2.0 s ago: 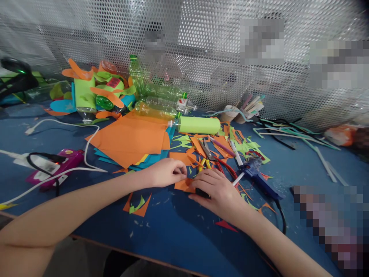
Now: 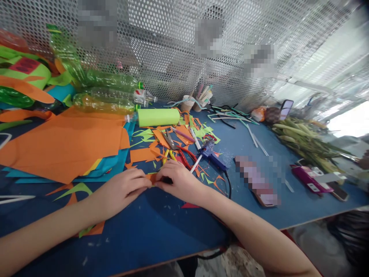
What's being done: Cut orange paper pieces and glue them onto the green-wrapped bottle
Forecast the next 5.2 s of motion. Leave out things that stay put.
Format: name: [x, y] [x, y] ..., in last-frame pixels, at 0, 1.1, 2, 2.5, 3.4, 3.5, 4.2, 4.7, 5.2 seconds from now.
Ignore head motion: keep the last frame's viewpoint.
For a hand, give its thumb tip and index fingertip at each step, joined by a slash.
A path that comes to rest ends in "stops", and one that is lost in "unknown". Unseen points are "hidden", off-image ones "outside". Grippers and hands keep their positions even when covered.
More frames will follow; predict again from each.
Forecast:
left hand: [146, 187]/[152, 190] [142, 186]/[146, 187] [142, 183]/[145, 185] [142, 185]/[146, 184] [142, 185]/[145, 184] [142, 185]/[145, 185] [142, 185]/[147, 185] [143, 189]/[144, 190] [142, 187]/[145, 189]

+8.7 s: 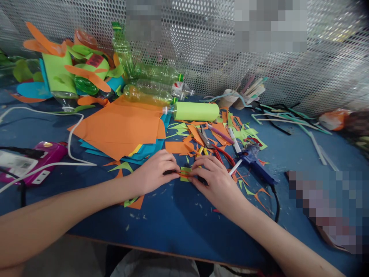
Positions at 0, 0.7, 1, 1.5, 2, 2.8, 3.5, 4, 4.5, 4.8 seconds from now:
small orange paper piece: [184, 175] [187, 173] [187, 169] [197, 158] [195, 157] [194, 155] [187, 150] [186, 150] [188, 153] [188, 153]
blue hot glue gun: [255, 164] [255, 164] [255, 164] [255, 164] [255, 164] [255, 164] [265, 147] [247, 156] [233, 161] [233, 163]
left hand: [180, 176]/[179, 174] [180, 170]/[181, 173] [182, 167]/[183, 168] [198, 159]/[199, 158] [196, 158]/[196, 160] [194, 154]/[193, 158] [189, 148]/[189, 148] [187, 149]/[187, 145] [190, 153]/[190, 151] [189, 152]/[191, 151]
right hand: [193, 176]/[190, 177] [197, 176]/[193, 177] [196, 172]/[191, 173] [202, 165]/[199, 163] [202, 166]/[197, 164] [208, 161]/[204, 160] [255, 155]/[267, 153] [229, 154]/[226, 171] [216, 164]/[221, 180] [214, 165]/[220, 181]

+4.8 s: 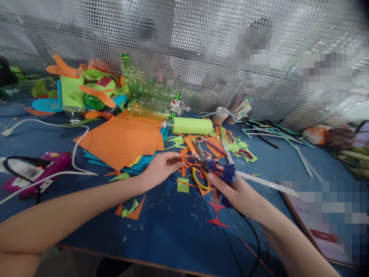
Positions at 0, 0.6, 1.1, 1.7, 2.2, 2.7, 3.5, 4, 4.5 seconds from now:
small orange paper piece: [184, 164] [184, 164] [184, 163] [183, 162] [179, 156] [178, 155] [189, 168] [190, 167] [191, 170]
blue hot glue gun: [222, 172] [220, 174] [219, 176] [219, 176] [217, 177] [230, 177] [248, 176] stops
left hand: [186, 163]/[187, 162] [187, 165]/[189, 164] [186, 162]/[187, 162] [184, 160]/[186, 160] [180, 154]/[182, 152] [179, 152]/[180, 151] [189, 165]/[192, 163] [191, 167]/[191, 167] [193, 175]/[190, 170]
right hand: [207, 174]/[213, 190] [207, 178]/[214, 197] [205, 177]/[209, 191] [205, 178]/[209, 191] [204, 180]/[202, 180] unknown

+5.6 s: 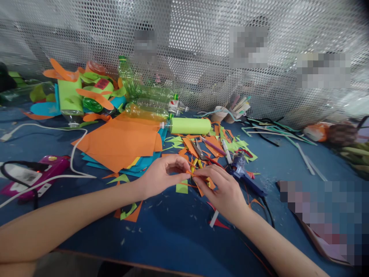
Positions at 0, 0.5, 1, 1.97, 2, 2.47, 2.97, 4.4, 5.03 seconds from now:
small orange paper piece: [191, 173] [191, 173] [190, 169] [183, 165] [184, 165] [184, 163] [178, 155] [185, 157] [188, 161]
scissors with yellow and red handles: [202, 158] [202, 158] [202, 158] [203, 162] [203, 162] [211, 153] [210, 165] [201, 178] [211, 169]
left hand: [190, 176]/[189, 172] [190, 175]/[190, 174] [186, 169]/[188, 170] [182, 167]/[185, 168] [183, 168]/[185, 169] [181, 168]/[184, 171] [179, 151]/[179, 156] [185, 155]/[185, 163] [186, 164]/[187, 165]
right hand: [198, 179]/[194, 178] [197, 181]/[191, 176] [199, 176]/[195, 174] [201, 172]/[211, 163] [202, 172]/[211, 163] [215, 159]/[209, 158] [208, 178]/[202, 172] [195, 192]/[203, 194] unknown

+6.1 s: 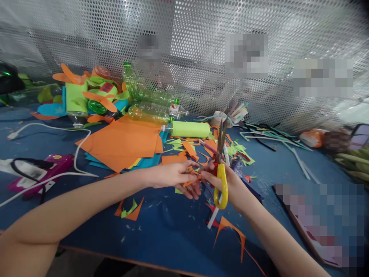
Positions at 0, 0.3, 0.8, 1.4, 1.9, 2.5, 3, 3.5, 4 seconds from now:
small orange paper piece: [194, 174] [192, 181] [196, 176] [189, 150] [193, 154] [192, 154] [191, 155] [189, 155] [183, 152]
scissors with yellow and red handles: [213, 168] [213, 169] [215, 166] [216, 167] [212, 175] [209, 173] [207, 173] [206, 170] [211, 161]
left hand: [201, 177]/[205, 173] [204, 189]/[207, 185] [201, 181]/[202, 183] [189, 147]/[191, 152] [193, 153]/[196, 158] [193, 154]/[195, 160] [192, 154]/[193, 160] [189, 154]/[192, 159] [183, 155]/[184, 153]

